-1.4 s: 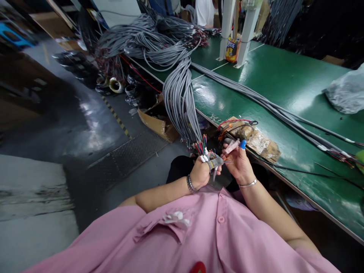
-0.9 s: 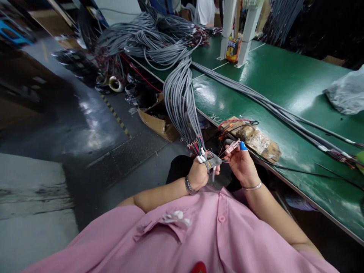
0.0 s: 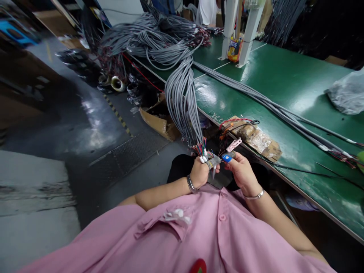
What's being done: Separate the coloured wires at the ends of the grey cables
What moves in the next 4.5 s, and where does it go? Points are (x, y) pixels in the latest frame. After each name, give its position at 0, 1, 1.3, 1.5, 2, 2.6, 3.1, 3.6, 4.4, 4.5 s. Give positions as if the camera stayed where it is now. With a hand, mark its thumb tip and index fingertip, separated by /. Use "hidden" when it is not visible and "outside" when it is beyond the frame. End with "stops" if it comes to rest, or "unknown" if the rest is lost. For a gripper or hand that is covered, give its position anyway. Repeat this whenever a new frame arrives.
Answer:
bunch of grey cables with coloured wire ends: (205, 156) (207, 155) (204, 159) (208, 160) (215, 164) (210, 161) (206, 159) stops
left hand: (219, 158)/(218, 161) (224, 157)/(222, 160) (221, 160)/(219, 162) (223, 164)/(221, 166) (229, 173)/(225, 175) (225, 166)/(222, 170) (223, 163)/(221, 166) stops
right hand: (224, 157)/(226, 158) (243, 141)/(233, 145) (240, 149)/(230, 156) (231, 160)/(229, 162) (223, 162)/(220, 163) (224, 161)/(225, 164) (223, 160)/(224, 162) (223, 157)/(225, 160) (223, 156)/(227, 152) (224, 156)/(227, 154)

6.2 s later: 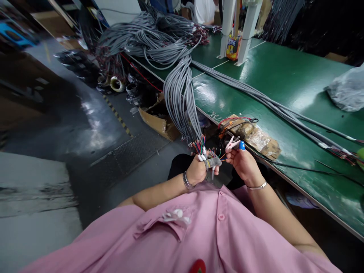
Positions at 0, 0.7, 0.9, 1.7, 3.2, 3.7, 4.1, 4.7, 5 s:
right hand: (241, 143)/(230, 148) (241, 138)/(231, 143) (245, 138)/(231, 143) (241, 138)/(231, 142) (224, 159)/(223, 162) (242, 143)/(231, 148) (240, 138)/(231, 143) stops

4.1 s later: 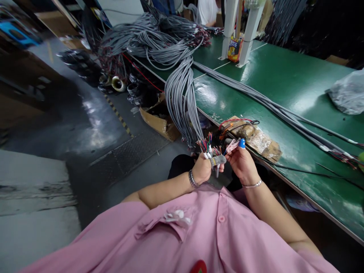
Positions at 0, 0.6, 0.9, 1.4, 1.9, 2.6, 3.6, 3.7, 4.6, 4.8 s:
bunch of grey cables with coloured wire ends: (208, 153) (205, 156) (206, 154) (207, 154) (204, 158) (211, 171) (176, 177) (171, 176) (195, 157) (194, 155)
left hand: (225, 156)/(222, 161) (221, 159)/(219, 163) (222, 155)/(221, 160) (224, 156)/(222, 162) (219, 161)/(220, 163) (222, 180)/(226, 170) (189, 178)/(196, 170) (183, 174)/(190, 169) (209, 156)/(211, 158) (206, 152)/(208, 151)
right hand: (241, 140)/(231, 145) (244, 141)/(231, 146) (243, 141)/(232, 146) (241, 140)/(232, 143) (242, 148)/(234, 151) (219, 173)/(217, 166) (238, 175)/(239, 170) (245, 176)/(246, 172) (221, 174)/(220, 171) (212, 176)/(214, 172)

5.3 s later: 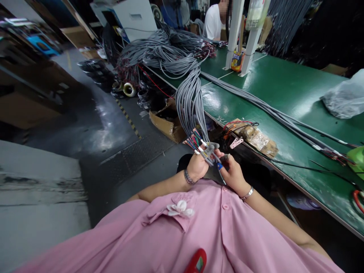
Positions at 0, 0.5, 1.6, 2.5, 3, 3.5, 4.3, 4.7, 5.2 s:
bunch of grey cables with coloured wire ends: (202, 150) (200, 149) (198, 160) (215, 155) (211, 159) (213, 158) (207, 155) (207, 151) (215, 157)
left hand: (213, 147)/(215, 145) (209, 144)/(212, 144) (213, 165)/(211, 160) (229, 160)/(230, 163) (225, 165)/(222, 170) (227, 163)/(224, 168) (220, 154)/(219, 159) (221, 153)/(218, 158) (228, 161)/(223, 166)
right hand: (220, 165)/(220, 161) (219, 168)/(215, 160) (216, 173)/(216, 176) (220, 172)/(220, 175) (231, 160)/(230, 161) (226, 159)/(227, 161) (225, 160)/(228, 165) (234, 158)/(231, 161) (232, 156)/(231, 158)

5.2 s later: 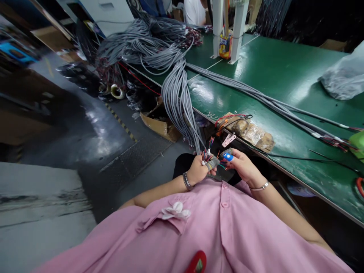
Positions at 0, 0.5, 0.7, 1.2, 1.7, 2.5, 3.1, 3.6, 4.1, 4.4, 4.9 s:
bunch of grey cables with coloured wire ends: (206, 159) (203, 161) (201, 159) (205, 149) (207, 148) (205, 148) (208, 147) (204, 150) (204, 151) (206, 151) (201, 152)
left hand: (221, 162)/(216, 167) (219, 163)/(216, 167) (215, 161)/(213, 167) (220, 154)/(217, 159) (221, 154)/(218, 160) (220, 151)/(217, 157) (221, 152)/(218, 157) (219, 155)/(215, 159) (219, 153)/(218, 159) (220, 153)/(219, 158) (216, 152)/(215, 158)
right hand: (224, 156)/(224, 157) (219, 160)/(222, 162) (222, 156)/(222, 160) (236, 136)/(227, 141) (237, 135)/(227, 141) (234, 135)/(227, 140) (234, 135)/(228, 141) (238, 135)/(227, 141) (236, 134)/(226, 139) (235, 133)/(227, 138) (236, 136)/(228, 139)

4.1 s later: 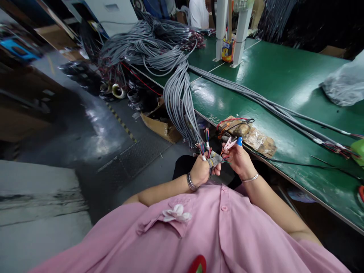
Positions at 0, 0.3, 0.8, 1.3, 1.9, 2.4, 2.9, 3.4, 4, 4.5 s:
bunch of grey cables with coloured wire ends: (206, 155) (208, 155) (203, 156) (205, 154) (207, 163) (206, 165) (214, 173) (208, 165) (203, 163) (206, 163)
left hand: (221, 157)/(219, 163) (222, 157)/(220, 162) (218, 156)/(217, 162) (221, 155)/(219, 161) (221, 167)/(216, 172) (221, 169)/(216, 174) (224, 182)/(220, 180) (222, 169)/(220, 174) (217, 164)/(218, 168) (221, 167)/(218, 172)
right hand: (238, 139)/(228, 143) (237, 137)/(229, 142) (238, 140)/(229, 143) (236, 139)/(229, 142) (222, 161)/(222, 161) (231, 157)/(229, 164) (218, 171)/(220, 173) (225, 167)/(226, 168) (224, 160)/(223, 156) (218, 161)/(221, 164)

